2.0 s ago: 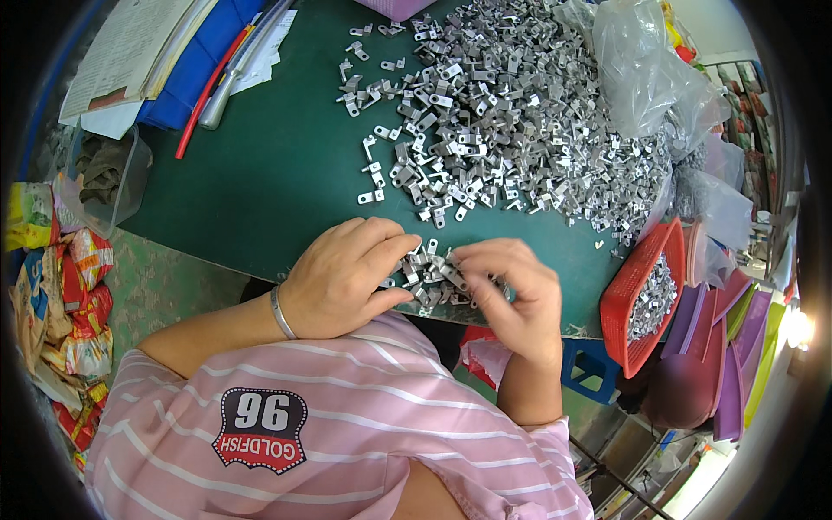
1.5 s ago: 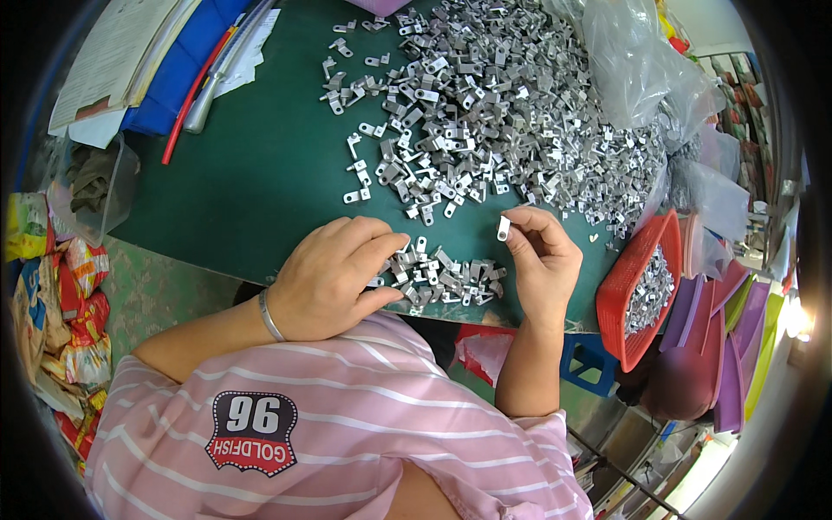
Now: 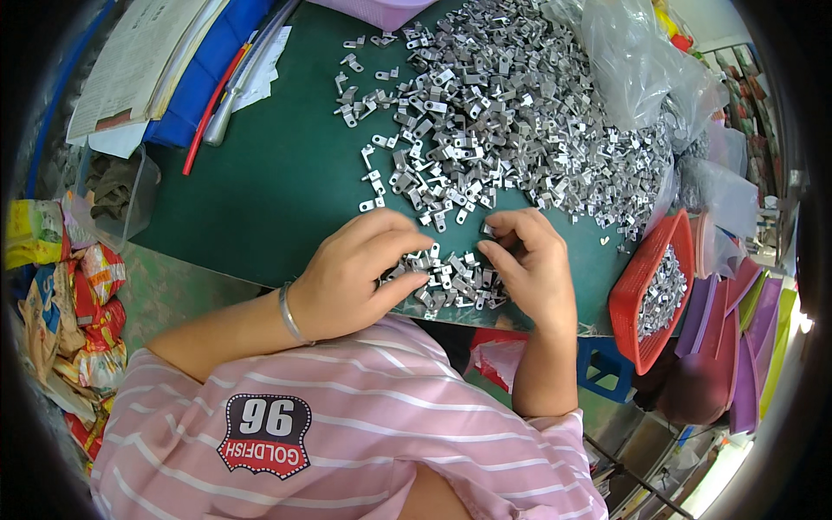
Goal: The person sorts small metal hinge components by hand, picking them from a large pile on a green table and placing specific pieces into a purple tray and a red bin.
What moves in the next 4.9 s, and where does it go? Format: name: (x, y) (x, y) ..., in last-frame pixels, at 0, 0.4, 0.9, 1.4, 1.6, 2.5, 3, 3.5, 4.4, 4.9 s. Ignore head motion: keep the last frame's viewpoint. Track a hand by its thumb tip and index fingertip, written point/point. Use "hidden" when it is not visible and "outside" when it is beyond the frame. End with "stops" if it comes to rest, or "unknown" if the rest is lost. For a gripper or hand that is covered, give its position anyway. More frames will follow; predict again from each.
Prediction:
small metal bracket: hidden hidden hidden (484, 200) (490, 207) (497, 217) hidden hidden hidden hidden
small metal bracket: hidden hidden hidden hidden hidden hidden (467, 204) (531, 230) hidden hidden
left hand: (417, 281)/(432, 241) (486, 245)/(495, 226) outside (419, 246)/(430, 225) (408, 308)/(408, 250) (409, 313)/(414, 247) (410, 310)/(416, 247) unknown
right hand: (493, 238)/(497, 222) (498, 236)/(487, 226) (486, 204)/(493, 201) (497, 202)/(502, 199) (503, 214)/(504, 212) (508, 223)/(510, 221) (466, 216)/(482, 211) (536, 229)/(518, 219) (484, 197)/(490, 187) (499, 246)/(504, 234)

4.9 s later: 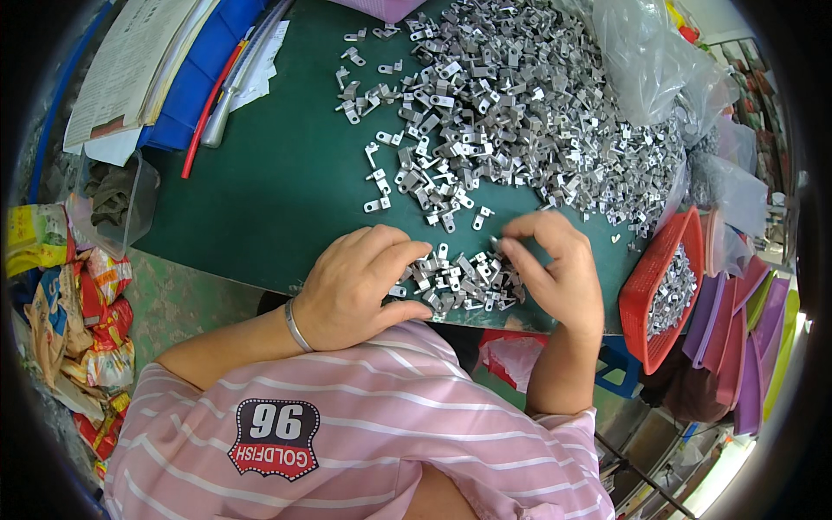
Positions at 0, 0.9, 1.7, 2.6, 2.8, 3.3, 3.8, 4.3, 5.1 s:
small metal bracket: hidden hidden (462, 200) (496, 211) (482, 220) hidden hidden hidden hidden
small metal bracket: hidden hidden hidden hidden hidden hidden (460, 236) (431, 243) hidden
left hand: (420, 317)/(425, 250) (419, 316)/(424, 249) (425, 240)/(437, 237) (412, 10)/(411, 2) (468, 226)/(482, 196) (372, 264)/(373, 250) (413, 230)/(427, 225) (422, 249)/(427, 228) (426, 188)/(440, 166)
right hand: (508, 246)/(513, 233) (519, 241)/(516, 238) (472, 214)/(477, 200) (500, 229)/(495, 229) (484, 235)/(478, 233) (450, 230)/(462, 236) (477, 245)/(474, 245) (449, 252)/(447, 252) (461, 208)/(474, 204)

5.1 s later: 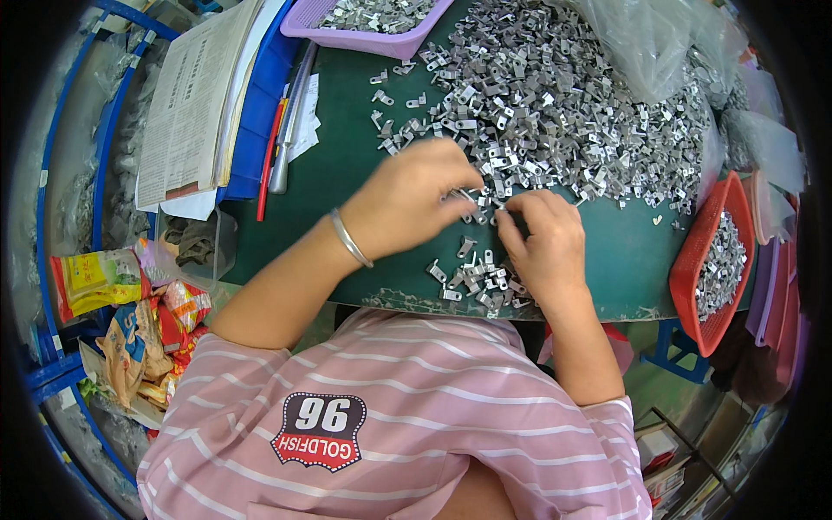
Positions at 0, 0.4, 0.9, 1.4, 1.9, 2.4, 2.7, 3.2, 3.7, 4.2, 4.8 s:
small metal bracket: hidden hidden hidden hidden (466, 218) (470, 237) (481, 276) hidden hidden hidden hidden
small metal bracket: hidden hidden hidden hidden hidden (501, 206) (509, 227) hidden hidden hidden hidden
small metal bracket: hidden hidden hidden hidden hidden hidden hidden (486, 204) (505, 222) (498, 233) hidden
left hand: (466, 203)/(474, 182) (467, 231)/(479, 220) (458, 245)/(455, 234) (441, 265)/(442, 263) (451, 227)/(462, 210) (460, 245)/(456, 233) (470, 284)/(470, 273) (463, 215)/(468, 205) (466, 222)/(470, 213) (446, 234)/(464, 227) (452, 214)/(448, 207)
right hand: (502, 214)/(513, 210) (521, 228)/(521, 221) (513, 243)/(521, 236) (482, 228)/(484, 220) (513, 257)/(511, 247) (513, 216)/(515, 214) (522, 232)/(522, 231) (495, 208)/(499, 201) (523, 230)/(523, 224) (515, 244)/(513, 237) (503, 214)/(504, 204)

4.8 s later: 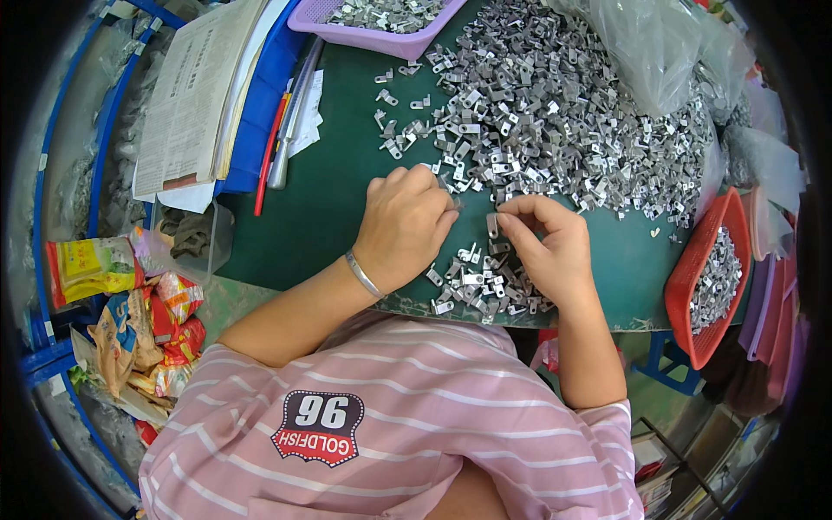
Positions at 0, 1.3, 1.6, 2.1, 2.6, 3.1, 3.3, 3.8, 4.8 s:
small metal bracket: (455, 203) (446, 222) (464, 236) hidden hidden hidden hidden hidden hidden
small metal bracket: hidden hidden hidden (503, 212) (533, 241) hidden hidden hidden hidden
small metal bracket: hidden hidden hidden hidden (453, 229) (470, 239) (470, 246) hidden hidden
small metal bracket: hidden hidden hidden hidden hidden hidden (512, 190) (544, 230) hidden
handful of metal brackets: (487, 282) (487, 282) (487, 282) (487, 282) (487, 282) (487, 282) (487, 282) (487, 282) (543, 242)
left hand: (449, 217)/(446, 210) (438, 234)/(438, 225) (447, 231)/(457, 223) (447, 243)/(453, 229) (443, 231)/(448, 219) (450, 247)/(462, 203) (451, 254)/(465, 211) (469, 283)/(476, 251) (521, 201)/(529, 190)
right hand: (500, 219)/(501, 209) (513, 231)/(521, 226) (507, 241)/(518, 238) (509, 212)/(510, 200) (534, 236)/(519, 227) (521, 196)/(523, 188) (517, 198)/(521, 189) (548, 243)/(538, 232) (502, 227)/(522, 200)

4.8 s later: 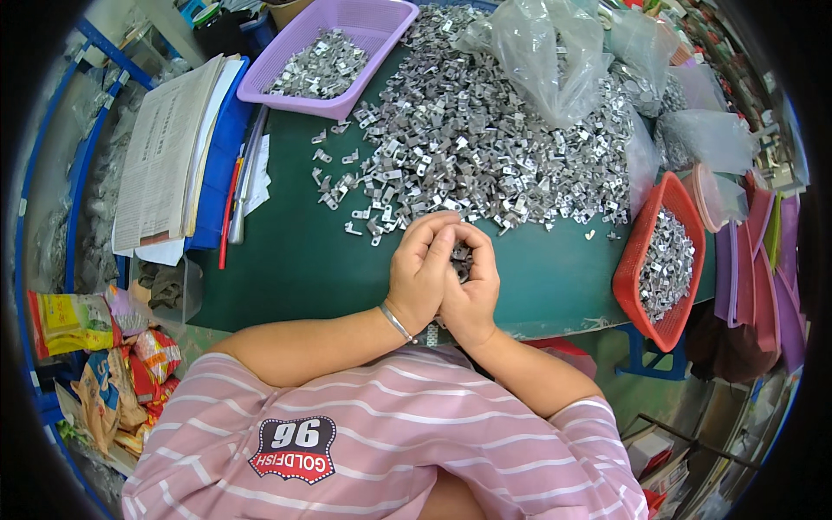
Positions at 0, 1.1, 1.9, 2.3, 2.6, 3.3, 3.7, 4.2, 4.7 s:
left hand: (446, 231)/(455, 220) (674, 204)/(673, 212) (305, 243)/(309, 231) (317, 228)/(312, 211) (349, 142)/(330, 123) (398, 187)/(385, 166) (381, 255)/(379, 218) (409, 280)/(413, 264) (409, 281)/(418, 268)
right hand: (434, 257)/(449, 230) (676, 262)/(675, 259) (420, 303)/(421, 291) (437, 279)/(445, 277) (443, 274)/(443, 270) (542, 299)/(544, 281) (679, 257)/(685, 250) (453, 233)/(455, 226) (455, 286)/(446, 281)

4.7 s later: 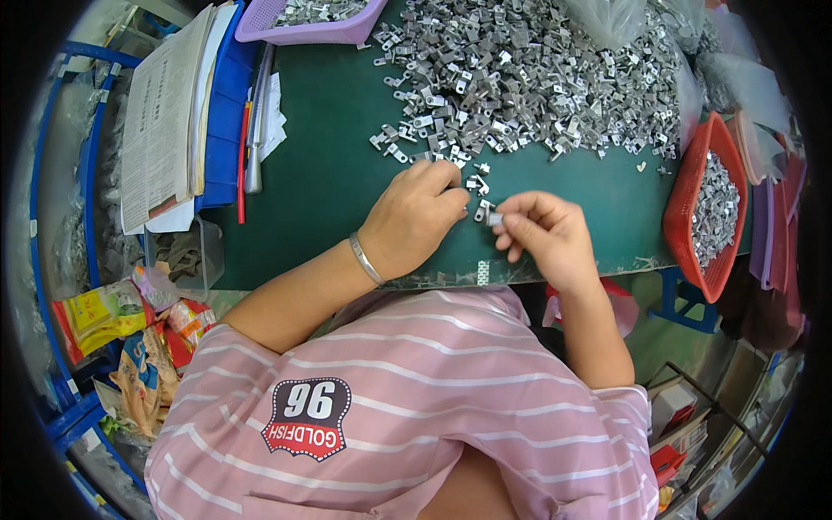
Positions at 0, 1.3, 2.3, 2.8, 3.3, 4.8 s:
small metal bracket: (495, 220) (488, 237) hidden hidden hidden hidden
small metal bracket: hidden (440, 191) (440, 191) (444, 213) (449, 213) hidden
small metal bracket: hidden hidden (495, 201) (487, 204) (479, 208) hidden
left hand: (453, 214)/(463, 199) (437, 223)/(444, 212) (395, 75)/(393, 60) (434, 218)/(436, 202) (445, 210)/(440, 202) (444, 191)/(444, 176)
right hand: (504, 218)/(495, 213) (502, 238)/(497, 229) (509, 203)/(508, 197) (498, 200)/(494, 188) (493, 216)/(493, 209) (501, 192)/(483, 178)

